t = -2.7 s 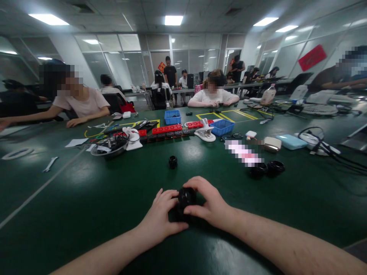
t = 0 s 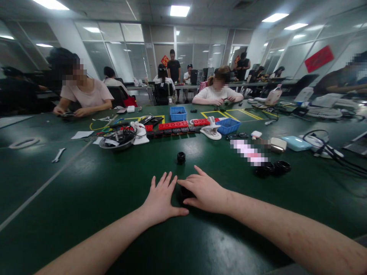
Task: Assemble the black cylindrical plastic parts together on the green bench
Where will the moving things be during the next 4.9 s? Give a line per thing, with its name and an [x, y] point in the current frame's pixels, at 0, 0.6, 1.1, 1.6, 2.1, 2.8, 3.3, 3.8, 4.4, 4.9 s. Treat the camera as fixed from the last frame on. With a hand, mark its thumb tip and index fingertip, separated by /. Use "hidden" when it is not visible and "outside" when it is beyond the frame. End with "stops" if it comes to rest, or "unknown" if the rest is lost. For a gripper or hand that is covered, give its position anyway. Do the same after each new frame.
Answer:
black threaded plastic cylinder: [185, 195] [184, 182] [200, 164] [232, 168] [271, 193] [278, 187] hidden hidden [281, 186] [280, 185]
right hand: [185, 203]/[177, 184] [183, 188]/[182, 178] [200, 165]/[202, 161] [228, 170]/[231, 164] [263, 195]/[265, 186] [270, 189]/[274, 182] unknown

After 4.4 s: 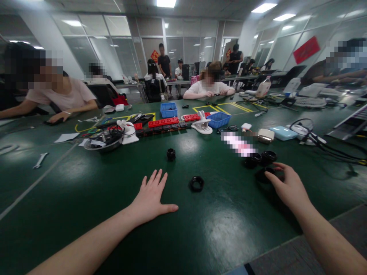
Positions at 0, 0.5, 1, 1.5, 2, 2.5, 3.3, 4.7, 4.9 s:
black plastic cap nut: [197, 184] [197, 184] [197, 184] [197, 179] [212, 164] [232, 178] [296, 168] [271, 168] [266, 171]
right hand: [266, 170]/[272, 164] [227, 185]/[222, 170] [188, 198]/[187, 170] [192, 186]/[190, 174] [206, 168]/[207, 160] [226, 183]/[225, 172] [283, 177]/[281, 159] [264, 168]/[264, 161] [262, 170]/[260, 165]

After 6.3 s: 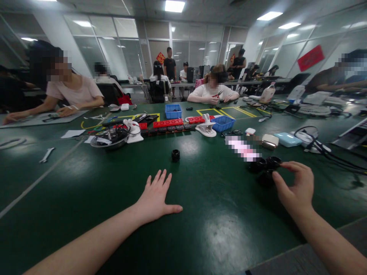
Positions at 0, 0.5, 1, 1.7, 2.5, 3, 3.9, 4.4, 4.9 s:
black plastic cable gland: [175, 156] [175, 156] [170, 157] [175, 189] [175, 219] [177, 217] [178, 205] [176, 204] [174, 204]
right hand: [273, 172]/[278, 166] [178, 160]/[180, 149] [169, 158]/[171, 154] [173, 191]/[174, 187] [176, 231]/[174, 225] [170, 226]/[176, 222] [180, 209]/[175, 199] [180, 209]/[174, 203] [184, 211]/[176, 210]

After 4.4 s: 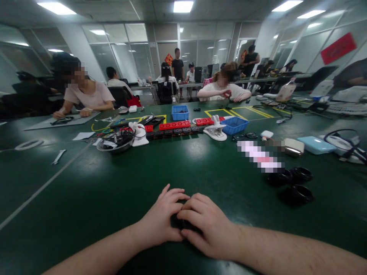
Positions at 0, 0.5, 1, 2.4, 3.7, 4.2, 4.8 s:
right hand: [184, 232]/[177, 222] [189, 234]/[179, 232] [190, 234]/[179, 232] [196, 241]/[193, 252] [192, 232]/[183, 240] [197, 229]/[179, 222] [182, 228]/[181, 214]

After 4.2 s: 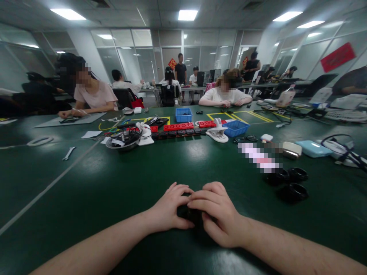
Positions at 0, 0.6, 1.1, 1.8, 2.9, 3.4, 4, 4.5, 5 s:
right hand: [203, 216]/[188, 209] [188, 217]/[187, 205] [197, 224]/[188, 227] [193, 219]/[190, 198] [199, 217]/[191, 228] [191, 219]/[191, 200] [201, 221]/[187, 218] [198, 219]/[194, 233] [191, 215]/[190, 196]

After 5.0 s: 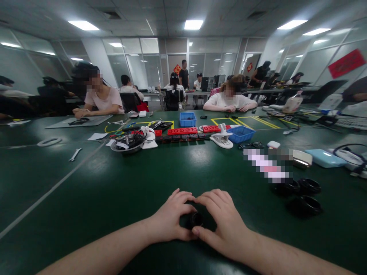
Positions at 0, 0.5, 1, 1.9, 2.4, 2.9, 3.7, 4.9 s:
left hand: [194, 241]/[199, 217] [194, 240]/[203, 215] [192, 241]/[198, 219] [192, 238]/[202, 214] [194, 239]/[201, 217] [194, 238]/[202, 211] [193, 237]/[202, 216] [194, 239]/[201, 214]
right hand: [194, 226]/[194, 205] [201, 229]/[187, 225] [203, 227]/[196, 243] [195, 234]/[193, 216] [204, 233]/[194, 238] [206, 230]/[189, 217] [204, 233]/[189, 231] [191, 235]/[194, 215]

